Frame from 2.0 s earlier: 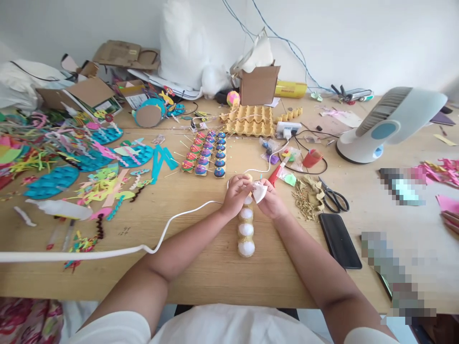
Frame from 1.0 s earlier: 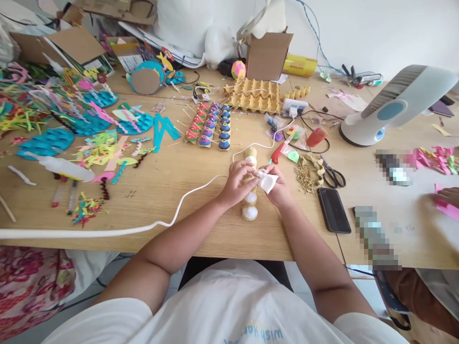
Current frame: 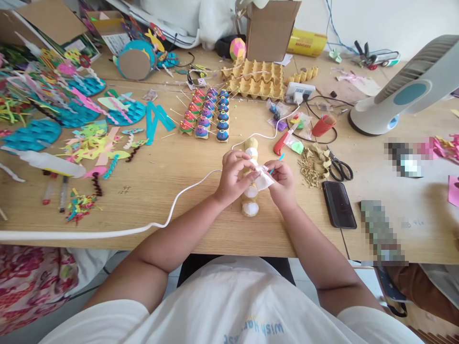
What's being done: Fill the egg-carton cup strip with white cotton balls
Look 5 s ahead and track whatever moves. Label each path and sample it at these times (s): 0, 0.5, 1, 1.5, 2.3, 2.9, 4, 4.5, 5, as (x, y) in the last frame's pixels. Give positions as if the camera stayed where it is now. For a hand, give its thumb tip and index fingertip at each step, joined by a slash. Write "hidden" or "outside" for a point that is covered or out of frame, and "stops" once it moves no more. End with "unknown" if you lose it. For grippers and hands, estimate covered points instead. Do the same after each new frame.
small clear plastic bag of white material: (263, 178) (263, 172) (268, 165) (261, 170) (265, 168) (265, 168) (267, 168) (270, 169) (270, 170)
thin blue-tipped craft tool: (273, 172) (272, 162) (274, 163) (277, 165) (275, 158) (276, 159) (276, 160) (275, 163) (269, 173)
left hand: (261, 172)/(254, 171) (257, 170)/(250, 168) (253, 167)/(251, 167) (253, 166)/(250, 164) (253, 168)/(252, 168) (253, 164)/(249, 170) (260, 173)/(257, 167) stops
right hand: (261, 172)/(266, 171) (265, 166)/(262, 173) (271, 164)/(271, 171) (262, 172)/(259, 170) (258, 172)/(260, 161) (262, 167)/(262, 167) (262, 172)/(265, 174) (271, 166)/(272, 182) (278, 162)/(264, 175)

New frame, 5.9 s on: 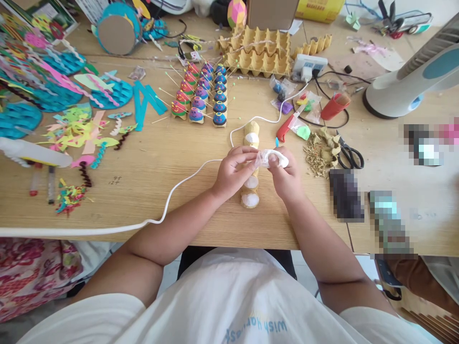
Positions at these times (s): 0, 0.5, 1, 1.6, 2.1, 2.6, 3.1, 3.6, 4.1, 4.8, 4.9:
thin blue-tipped craft tool: (277, 146) (272, 167) (272, 169) (267, 172) (264, 175) (283, 153) (282, 152) (279, 167) (276, 168) stops
left hand: (261, 160)/(263, 158) (263, 163)/(265, 157) (262, 161)/(263, 153) (267, 167)/(264, 159) (267, 167)/(261, 162) (264, 167)/(259, 162) (263, 166)/(258, 163) (254, 151)/(251, 153) (260, 155)/(252, 152) (243, 143)/(251, 153) (254, 149)/(253, 146)
right hand: (270, 154)/(269, 164) (289, 141)/(268, 162) (268, 152)/(272, 159) (263, 158)/(270, 158) (262, 158)/(267, 160) (268, 159)/(270, 163) (275, 154)/(276, 161) (292, 143)/(286, 156) (286, 141)/(283, 155) (282, 143)/(280, 156) (282, 142)/(280, 156)

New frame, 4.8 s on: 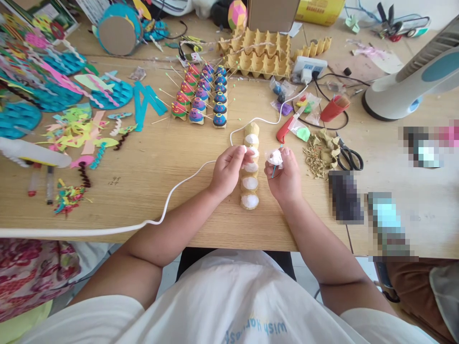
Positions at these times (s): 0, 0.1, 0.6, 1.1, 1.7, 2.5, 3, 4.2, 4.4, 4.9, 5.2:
small clear plastic bag of white material: (275, 158) (274, 157) (272, 157) (271, 157) (268, 159) (265, 157) (263, 160) (266, 161) (267, 160) (265, 162) (267, 157)
thin blue-tipped craft tool: (274, 170) (274, 170) (273, 169) (273, 168) (281, 148) (284, 148) (273, 152) (270, 150) (271, 149) (272, 153) (277, 149)
left hand: (243, 144)/(251, 154) (254, 150)/(253, 147) (260, 158)/(253, 152) (244, 139)/(249, 150) (258, 154)/(258, 155) (256, 154)/(251, 154) (247, 148)/(248, 157) (261, 168)/(263, 156) (264, 168)/(265, 156) (265, 165)/(258, 165) (259, 159)/(254, 160)
right hand: (282, 144)/(279, 157) (281, 144)/(280, 157) (279, 144)/(280, 156) (277, 145)/(279, 156) (271, 151)/(272, 157) (258, 157)/(264, 155) (264, 157)/(272, 171) (268, 159)/(263, 164) (268, 159)/(262, 162) (268, 159)/(265, 168) (275, 152)/(271, 161)

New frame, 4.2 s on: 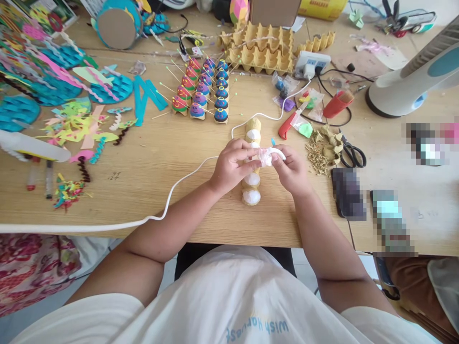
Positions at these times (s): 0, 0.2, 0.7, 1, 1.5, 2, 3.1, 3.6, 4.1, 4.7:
small clear plastic bag of white material: (269, 156) (269, 155) (268, 157) (269, 152) (280, 143) (277, 144) (268, 154) (284, 141) (279, 143) (271, 148)
thin blue-tipped craft tool: (273, 144) (274, 143) (275, 147) (280, 144) hidden hidden (273, 146) (283, 160) (282, 152) (280, 142)
small white clay lump: hidden hidden hidden hidden (241, 136) (244, 136) hidden (247, 140) (245, 140) (254, 148)
left hand: (264, 163)/(266, 151) (267, 163)/(268, 151) (268, 159)/(261, 160) (261, 154)/(256, 155) (241, 133)/(244, 131) (243, 134)/(242, 134) (264, 156)/(260, 159) (250, 138)/(248, 137) (247, 137)/(244, 132) (255, 143)/(254, 152)
right hand: (271, 153)/(266, 159) (271, 154)/(265, 158) (271, 153)/(267, 163) (278, 146)/(273, 156) (291, 139)/(281, 154) (290, 138)/(281, 155) (268, 151)/(266, 161) (297, 135)/(286, 151) (292, 136)/(282, 152) (281, 143)/(272, 155)

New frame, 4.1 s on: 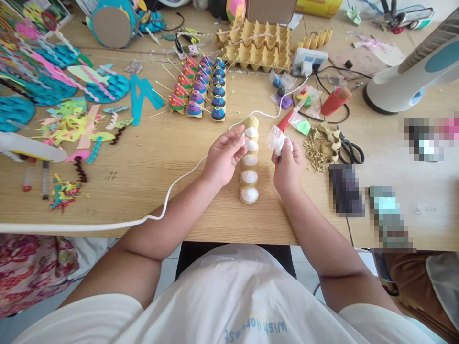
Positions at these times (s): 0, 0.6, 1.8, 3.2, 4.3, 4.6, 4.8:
small clear plastic bag of white material: (277, 140) (269, 145) (269, 157) (262, 157) (261, 159) (263, 157) (266, 156)
thin blue-tipped craft tool: (279, 150) (277, 139) hidden (277, 149) (278, 148) (278, 147) (283, 145)
small white clay lump: (242, 138) (251, 145) (242, 154) stops
left hand: (245, 134)/(241, 130) (252, 140)/(251, 149) (263, 153)/(252, 159) (259, 151)/(254, 153) (260, 149)/(256, 152) (258, 148)/(251, 155) (257, 149)/(254, 150)
right hand: (289, 133)/(280, 150) (278, 140)/(269, 152) (271, 147)/(270, 147) (264, 150)/(265, 153) (262, 152)/(265, 155) (270, 147)/(266, 150) (273, 145)/(270, 151)

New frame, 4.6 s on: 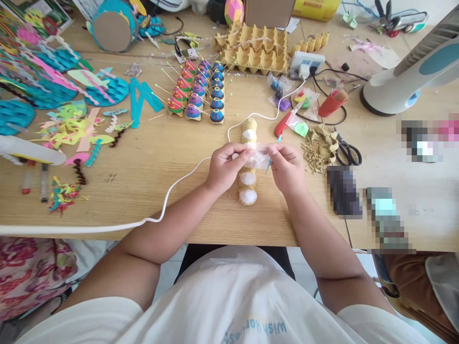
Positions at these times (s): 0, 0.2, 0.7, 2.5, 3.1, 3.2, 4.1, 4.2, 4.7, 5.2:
small clear plastic bag of white material: (261, 159) (264, 158) (265, 159) hidden (324, 101) (324, 97) (296, 124) (305, 117) hidden hidden
left hand: (255, 150)/(250, 157) (255, 151)/(252, 152) (254, 149)/(255, 147) (251, 145)/(245, 145) (247, 139)/(245, 141) (246, 139)/(245, 141) (247, 140)/(247, 147) stops

